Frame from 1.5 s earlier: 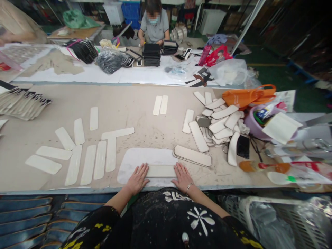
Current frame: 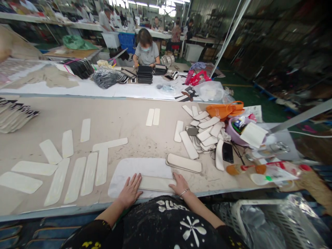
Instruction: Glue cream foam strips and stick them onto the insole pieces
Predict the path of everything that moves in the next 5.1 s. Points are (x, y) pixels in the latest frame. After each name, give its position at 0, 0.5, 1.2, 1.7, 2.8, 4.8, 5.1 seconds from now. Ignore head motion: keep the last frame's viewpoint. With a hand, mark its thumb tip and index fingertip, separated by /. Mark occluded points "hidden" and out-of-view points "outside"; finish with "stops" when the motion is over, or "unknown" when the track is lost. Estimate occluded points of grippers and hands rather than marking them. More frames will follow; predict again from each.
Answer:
insole piece with cream foam layer: (157, 184) (157, 185) (158, 185) (158, 185) (156, 185) (182, 162) (182, 162)
left hand: (141, 192)/(142, 178) (141, 191)/(141, 177) (142, 191)/(141, 177) (142, 190)/(142, 176) (143, 191)/(141, 178) (123, 190)/(125, 189) (115, 174)/(117, 173)
right hand: (171, 185)/(173, 173) (173, 185)/(172, 186) (174, 185)/(173, 186) (174, 184)/(174, 186) (173, 182)/(174, 183) unknown

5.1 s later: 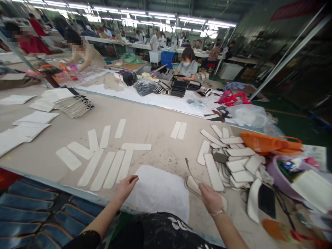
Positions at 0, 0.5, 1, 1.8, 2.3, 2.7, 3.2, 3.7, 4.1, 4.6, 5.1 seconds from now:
cream foam strip: (136, 147) (136, 147) (137, 147) (158, 127) (174, 164) (176, 182) (179, 198) (176, 203) (170, 196) stops
beige insole piece: (191, 173) (171, 196) (172, 196) (168, 189) (175, 196) (175, 196) (175, 196) (175, 196) (173, 199) stops
left hand: (138, 178)/(139, 178) (150, 150)/(148, 149) (149, 149)/(149, 150) (159, 126)/(158, 127) (168, 154)/(166, 155) (161, 176)/(159, 177) (154, 187)/(152, 189) (158, 195)/(156, 197) (155, 194)/(153, 197) stops
right hand: (203, 192)/(197, 186) (186, 208)/(181, 201) (185, 207)/(182, 201) (182, 190)/(180, 189) (188, 173)/(185, 176) (201, 192)/(199, 196) (206, 205)/(200, 206) (205, 210)/(201, 210) (194, 199)/(194, 197) stops

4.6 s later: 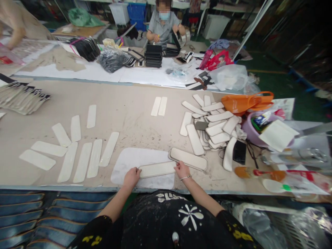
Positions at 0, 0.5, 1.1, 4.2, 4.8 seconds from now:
cream foam strip: (158, 169) (157, 169) (157, 169) (160, 175) (184, 156)
beige insole piece: (158, 171) (157, 171) (157, 171) (161, 177) (185, 158)
left hand: (139, 170)/(138, 174) (140, 170)/(138, 174) (140, 169)/(138, 173) (145, 172)/(146, 173) (140, 185)/(138, 183)
right hand: (176, 168)/(176, 166) (176, 168)/(176, 166) (176, 167)/(177, 166) (178, 181)/(178, 182) (198, 155)/(199, 151)

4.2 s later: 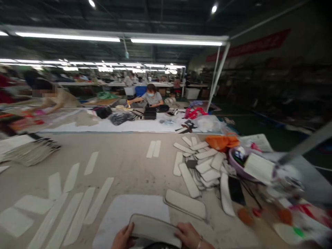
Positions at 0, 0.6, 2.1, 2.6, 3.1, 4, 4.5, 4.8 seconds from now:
cream foam strip: (155, 230) (180, 201) (187, 205) stops
beige insole piece: (155, 231) (181, 202) hidden (187, 206) stops
cream foam strip: (91, 163) (91, 163) (91, 163) hidden hidden (153, 220) (152, 226) (153, 225)
beige insole piece: hidden hidden hidden hidden (145, 209) (154, 222) stops
left hand: (137, 222)/(138, 226) (130, 243)/(127, 243) (85, 176)/(86, 179) unknown
right hand: (175, 235)/(175, 238) (192, 197)/(194, 192) unknown

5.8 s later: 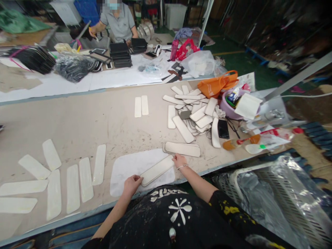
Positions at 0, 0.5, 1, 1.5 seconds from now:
left hand: (141, 178)/(140, 180) (142, 178)/(140, 181) (141, 179)/(140, 177) (144, 184)/(145, 182)

